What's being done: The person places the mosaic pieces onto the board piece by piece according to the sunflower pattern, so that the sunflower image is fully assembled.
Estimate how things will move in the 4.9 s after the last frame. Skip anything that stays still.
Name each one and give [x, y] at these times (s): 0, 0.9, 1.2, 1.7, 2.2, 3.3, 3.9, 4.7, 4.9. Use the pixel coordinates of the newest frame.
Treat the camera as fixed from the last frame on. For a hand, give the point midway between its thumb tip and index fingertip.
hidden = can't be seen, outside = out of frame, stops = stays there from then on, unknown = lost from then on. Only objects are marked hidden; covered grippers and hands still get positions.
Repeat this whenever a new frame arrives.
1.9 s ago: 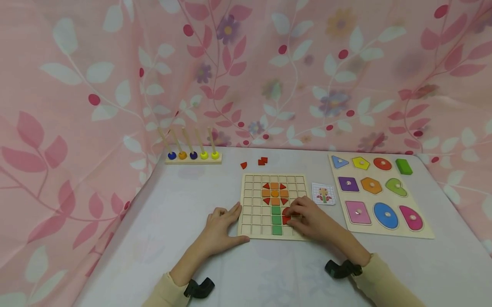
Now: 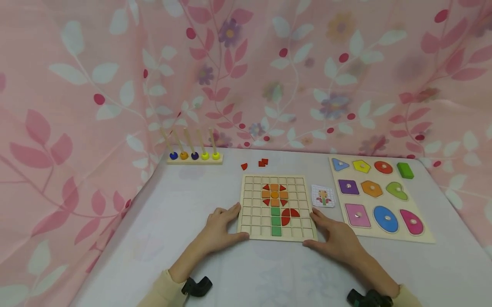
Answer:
red quarter-circle mosaic piece: [244, 166] [244, 166] [245, 166] [245, 167] [244, 168] [266, 208] stops
left hand: [243, 220] [242, 163] [244, 163] [245, 165] [243, 166] [266, 208] stops

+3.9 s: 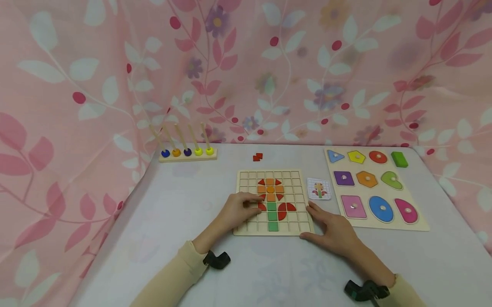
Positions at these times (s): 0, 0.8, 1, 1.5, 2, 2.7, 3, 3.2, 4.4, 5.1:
left hand: [261, 206] [262, 206] [261, 206] [261, 207] [254, 173] [255, 157] [255, 160] [254, 162] [256, 164] [249, 161]

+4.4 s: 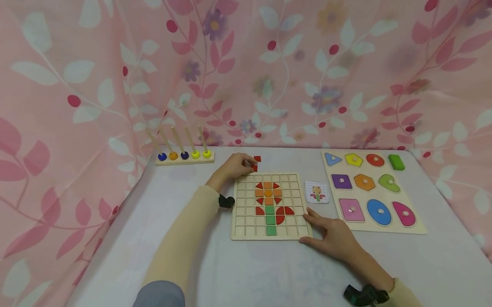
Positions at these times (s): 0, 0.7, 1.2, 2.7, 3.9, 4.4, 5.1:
red quarter-circle mosaic piece: [254, 168] [251, 168] [250, 168] [246, 163] [250, 208] stops
left hand: [254, 167] [247, 164] [250, 167] [246, 165] [252, 211] [252, 212] [256, 211]

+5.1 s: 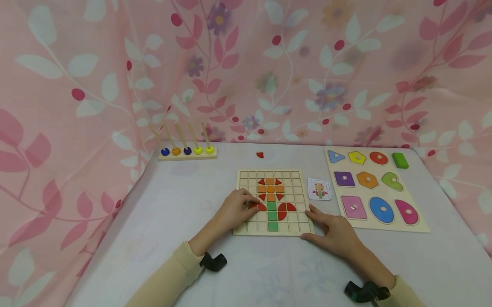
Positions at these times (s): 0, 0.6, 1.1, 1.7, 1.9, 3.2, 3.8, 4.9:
red quarter-circle mosaic piece: [260, 154] [260, 154] [260, 154] [260, 154] [260, 154] [260, 153] [263, 157] [258, 200]
left hand: [258, 207] [256, 205] [260, 208] [259, 188] [255, 163] [260, 154] [263, 158] [260, 205]

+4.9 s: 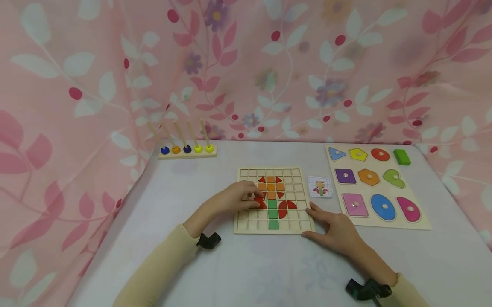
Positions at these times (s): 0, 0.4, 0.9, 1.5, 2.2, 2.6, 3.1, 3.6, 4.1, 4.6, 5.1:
red quarter-circle mosaic piece: [258, 199] [260, 213] stops
left hand: [260, 203] [262, 216] [259, 214] [263, 216] [264, 216] [265, 217] [267, 216] [267, 217] [264, 217] [259, 206] [251, 206]

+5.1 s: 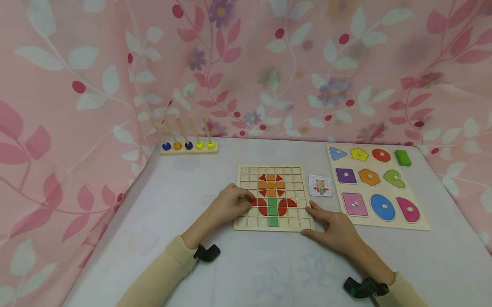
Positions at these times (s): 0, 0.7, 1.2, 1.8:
left hand: [252, 204] [272, 214] [270, 213] [242, 212]

